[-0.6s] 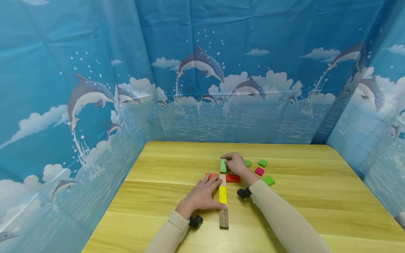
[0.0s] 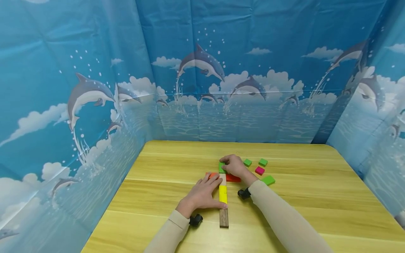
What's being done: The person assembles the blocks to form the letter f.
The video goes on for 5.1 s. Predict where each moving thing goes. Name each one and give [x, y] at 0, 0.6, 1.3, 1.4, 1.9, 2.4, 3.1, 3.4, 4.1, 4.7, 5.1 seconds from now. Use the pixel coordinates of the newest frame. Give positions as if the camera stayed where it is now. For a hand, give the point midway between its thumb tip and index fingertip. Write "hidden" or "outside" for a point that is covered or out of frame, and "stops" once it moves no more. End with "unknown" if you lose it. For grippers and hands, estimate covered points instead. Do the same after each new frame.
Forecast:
long green block: [268, 181] [268, 181] [268, 181] [268, 181] [268, 181] [268, 181] [268, 181] [261, 178] [259, 179] [255, 176] [253, 169]
right hand: [227, 163] [226, 163] [229, 162] [232, 161] [246, 161] [262, 168] [269, 176] [270, 179] [269, 180] [266, 175] [263, 168]

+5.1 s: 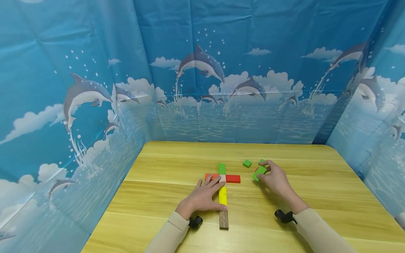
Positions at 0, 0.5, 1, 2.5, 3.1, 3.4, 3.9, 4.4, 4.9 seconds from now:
long green block: [259, 174] [251, 164] [243, 158] [227, 157] [225, 159] stops
right hand: [264, 169] [257, 161] [248, 156] [234, 154] [232, 156] [232, 157] [232, 155] [238, 152] [247, 156]

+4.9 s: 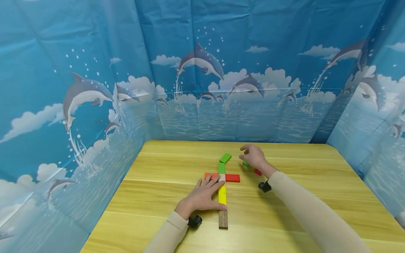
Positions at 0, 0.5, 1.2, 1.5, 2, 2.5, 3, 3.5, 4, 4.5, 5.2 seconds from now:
small green square block: [246, 164] [246, 164] [247, 162] [247, 162] [246, 161] [242, 159] [238, 155] [235, 154] stops
right hand: [246, 153] [252, 159] [252, 162] [252, 163] [251, 162] [248, 159] [243, 155] [240, 154] [240, 154] [240, 154] [242, 151]

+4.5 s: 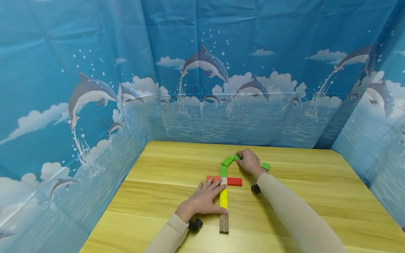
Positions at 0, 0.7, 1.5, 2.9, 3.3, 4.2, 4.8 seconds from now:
magenta square block: [260, 176] [260, 176] [260, 176] [262, 172] [261, 172] [261, 172] [257, 168]
right hand: [242, 157] [245, 154] [257, 160] [267, 173] [266, 173] [265, 173] [262, 168]

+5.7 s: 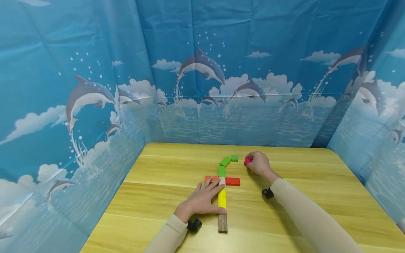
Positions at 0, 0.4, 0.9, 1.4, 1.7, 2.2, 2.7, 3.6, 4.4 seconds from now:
right hand: [253, 160] [250, 159] [250, 157] [248, 158] [247, 158] [247, 157] [252, 156] [266, 161] [267, 162]

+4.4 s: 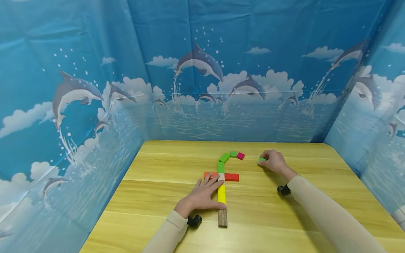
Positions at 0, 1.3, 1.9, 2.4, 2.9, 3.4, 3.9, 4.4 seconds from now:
small green square block: [262, 160] [259, 163] [255, 163] [250, 163] [246, 162] stops
right hand: [265, 160] [264, 161] [260, 161] [256, 161] [253, 160] stops

